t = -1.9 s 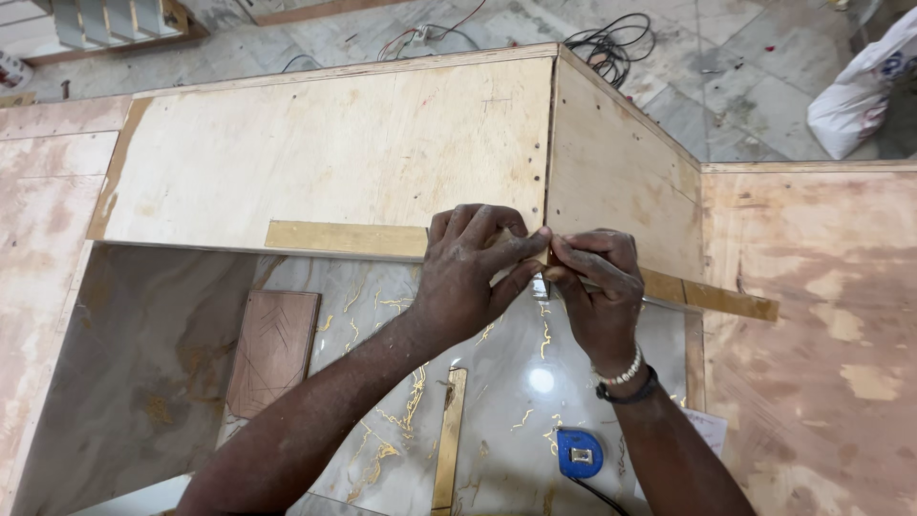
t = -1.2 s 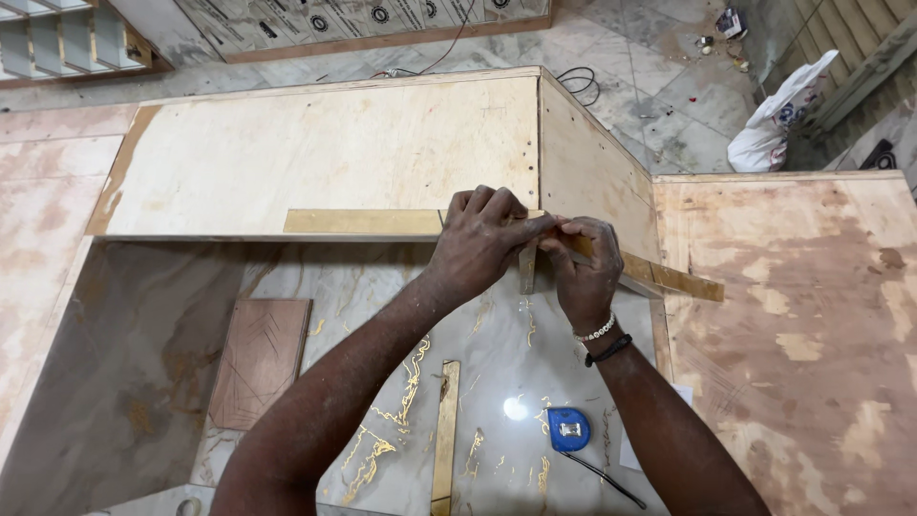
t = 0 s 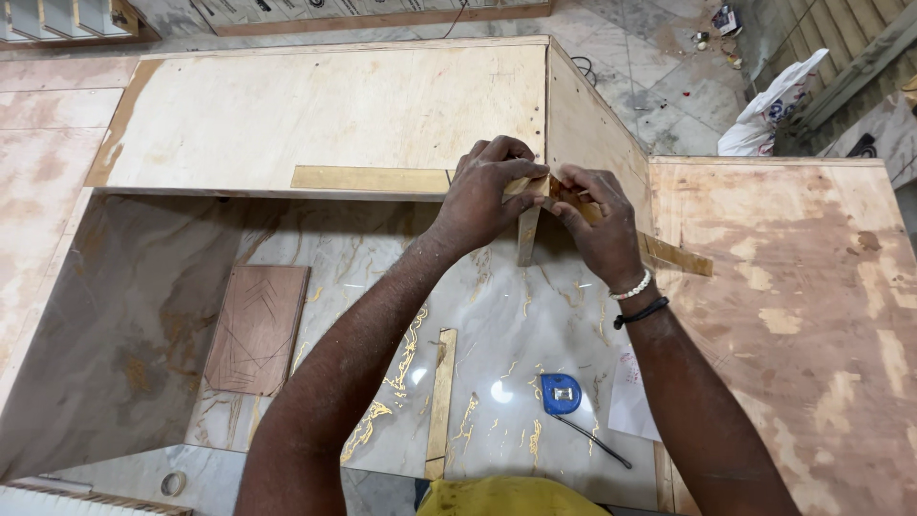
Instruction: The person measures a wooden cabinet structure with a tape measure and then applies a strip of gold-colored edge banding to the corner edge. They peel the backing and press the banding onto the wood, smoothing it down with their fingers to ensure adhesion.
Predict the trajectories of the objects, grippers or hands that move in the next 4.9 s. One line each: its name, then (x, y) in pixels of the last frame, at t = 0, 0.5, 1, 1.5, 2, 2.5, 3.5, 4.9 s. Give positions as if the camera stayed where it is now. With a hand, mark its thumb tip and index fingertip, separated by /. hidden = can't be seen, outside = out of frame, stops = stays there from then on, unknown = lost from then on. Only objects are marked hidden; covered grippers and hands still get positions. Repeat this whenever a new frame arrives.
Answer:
gold edge banding strip: (639, 241) (641, 238) (647, 239) (653, 245) (654, 246) (656, 242) (653, 242) (626, 211)
left hand: (540, 203)/(543, 172) (539, 204)/(545, 175) (531, 197)/(537, 176) (521, 196)/(524, 175) (539, 203)/(543, 186) stops
right hand: (551, 205)/(564, 169) (550, 207)/(560, 180) (560, 205)/(562, 181) (564, 203)/(568, 176) (565, 204)/(567, 174) (568, 205)/(570, 177) (567, 205)/(570, 178) (547, 203)/(555, 195)

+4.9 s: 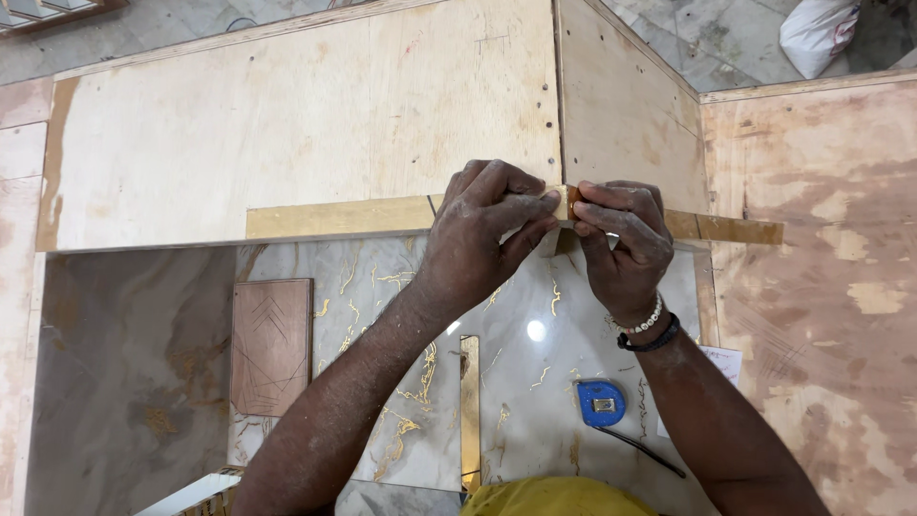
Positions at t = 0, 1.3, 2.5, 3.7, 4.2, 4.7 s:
gold edge banding strip: (407, 214) (408, 210) (412, 212) (402, 243) (539, 429) outside
gold edge banding strip: (679, 224) (704, 228) (688, 228) (707, 284) (722, 442) (665, 439)
left hand: (552, 225)/(556, 200) (546, 225)/(583, 187) (543, 232)/(572, 195) (554, 222)/(555, 179) (569, 435)/(562, 415) (550, 486)/(539, 478)
right hand: (569, 217)/(578, 206) (610, 226)/(622, 198) (613, 248)/(614, 221) (609, 238)/(629, 202) (604, 430)/(592, 416) (560, 467)/(557, 454)

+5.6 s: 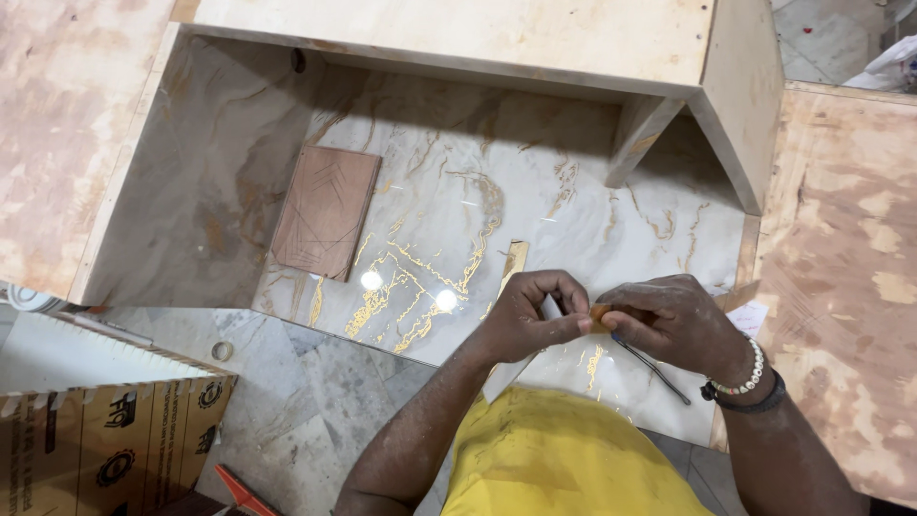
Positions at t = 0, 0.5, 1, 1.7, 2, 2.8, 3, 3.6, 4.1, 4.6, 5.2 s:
gold edge banding strip: (506, 374) (497, 366) (498, 363) (538, 298) (542, 298) hidden hidden hidden hidden (489, 350) (477, 348)
gold edge banding strip: (695, 305) (693, 301) (696, 296) (689, 299) (694, 303) (610, 256) (621, 235) (616, 230) (622, 244) (633, 270) (614, 247)
left hand: (587, 326)/(579, 318) (583, 299)/(578, 281) (588, 296)/(581, 289) (595, 316)/(581, 285) (598, 311)/(580, 294) (590, 283)/(577, 270) (590, 272)/(581, 250) (586, 270)/(572, 262) (600, 269)/(594, 262) (601, 286)/(603, 295) (593, 263)/(581, 255)
right hand: (602, 322)/(600, 310) (598, 293)/(597, 283) (602, 291)/(602, 280) (606, 294)/(603, 284) (609, 291)/(604, 284) (615, 261)/(607, 260) (622, 242)/(617, 251) (620, 233)/(614, 241) (622, 254)/(620, 243) (641, 278)/(632, 261) (617, 256)/(621, 235)

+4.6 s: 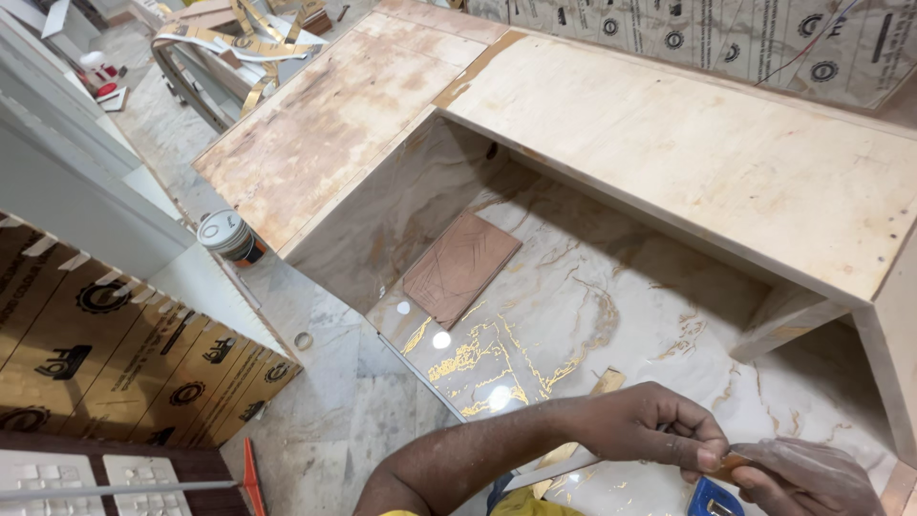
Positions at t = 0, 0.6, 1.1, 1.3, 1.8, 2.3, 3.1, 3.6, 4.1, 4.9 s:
gold edge banding strip: (566, 464) (555, 456) (546, 450) (552, 445) (550, 452) (551, 454) hidden hidden hidden hidden
gold edge banding strip: (734, 463) (723, 428) (845, 480) (855, 471) (855, 472) (855, 476) (817, 484) (804, 489) (804, 493) (711, 434)
left hand: (705, 459)/(702, 469) (705, 432)/(693, 419) (681, 450)/(682, 453) (682, 451)/(678, 454) (687, 445)/(684, 459) (683, 436)/(679, 437) (699, 443)/(717, 390) (699, 448)/(710, 407) (699, 450)/(699, 415) (696, 451)/(693, 417)
right hand: (741, 476)/(735, 454) (725, 439)/(735, 421) (712, 458)/(715, 435) (711, 457)/(713, 430) (710, 456)/(713, 430) (707, 438)/(715, 419) (716, 427)/(715, 411) (714, 433)/(707, 421) (718, 435)/(707, 425) (717, 437)/(708, 431)

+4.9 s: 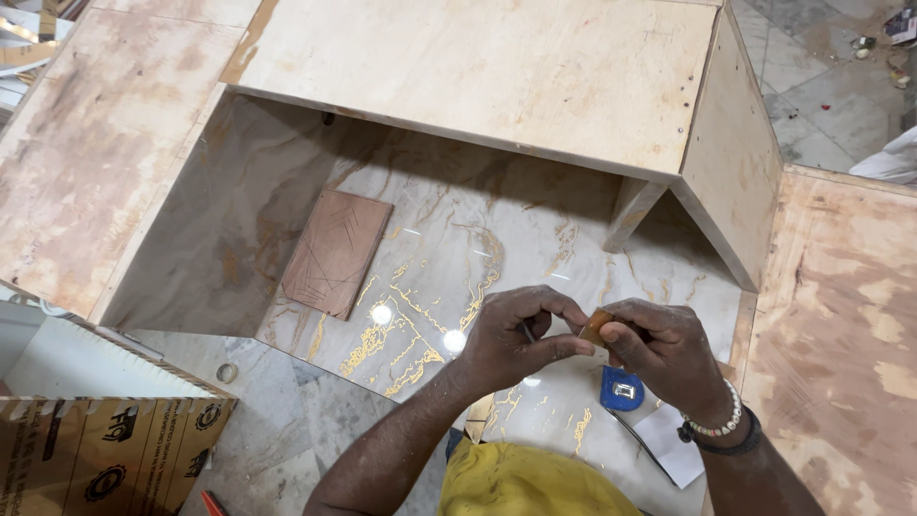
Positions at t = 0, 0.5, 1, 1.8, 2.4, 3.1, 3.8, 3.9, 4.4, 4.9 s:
gold edge banding strip: (599, 327) (601, 320) (600, 315) (699, 335) (693, 329) (726, 333) (708, 328) (709, 330) (590, 321) (592, 309)
left hand: (585, 351)/(576, 320) (587, 341)/(573, 327) (589, 334)/(578, 315) (582, 326)/(576, 329) (577, 342)/(579, 344) (577, 328)/(576, 334) (565, 316)/(568, 317) (565, 322)/(567, 320) (564, 332)/(570, 318) (558, 329)/(560, 318)
right hand: (603, 329)/(597, 324) (607, 322)/(600, 319) (606, 317)/(598, 314) (607, 317)/(604, 305) (602, 338)/(598, 320) (594, 333)/(603, 314) (584, 329)/(588, 312) (582, 331)/(586, 314) (594, 331)/(601, 313) (592, 316)/(593, 294)

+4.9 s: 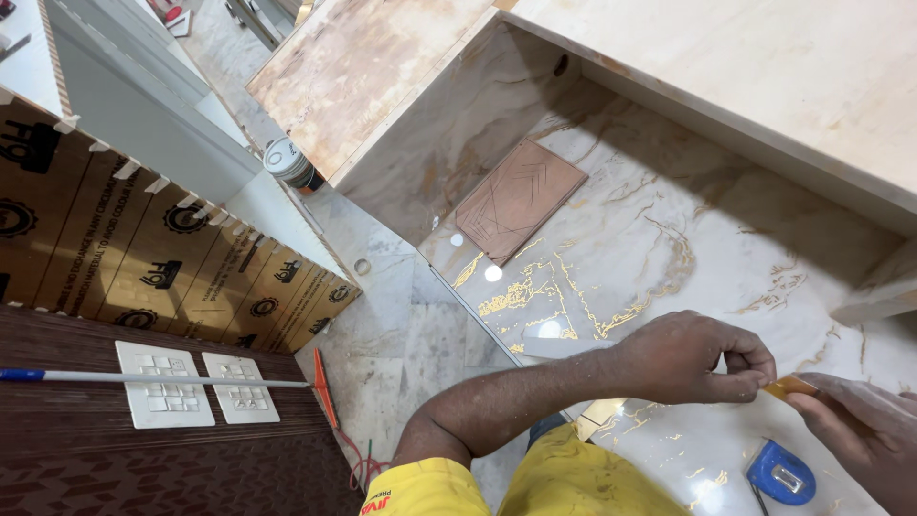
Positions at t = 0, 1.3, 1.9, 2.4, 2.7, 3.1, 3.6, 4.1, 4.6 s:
gold edge banding strip: hidden hidden hidden hidden (776, 439) (695, 454) (743, 405) (757, 394) (802, 435)
gold edge banding strip: (791, 388) outside outside outside outside outside outside outside outside
left hand: (752, 391)/(758, 380) (748, 401)/(749, 391) (761, 390)/(741, 397) (752, 426)/(799, 377) (792, 469)/(827, 382) (768, 442)/(774, 424) (769, 411)/(780, 395) (774, 393)/(790, 388) (797, 430)/(844, 438)
right hand: (789, 397)/(801, 373) (770, 424)/(777, 413) (746, 441)/(756, 437) (704, 446)/(755, 425) (740, 426)/(773, 422) (782, 429)/(813, 432) (789, 442)/(852, 400) (790, 436)/(833, 403) (831, 437)/(865, 434)

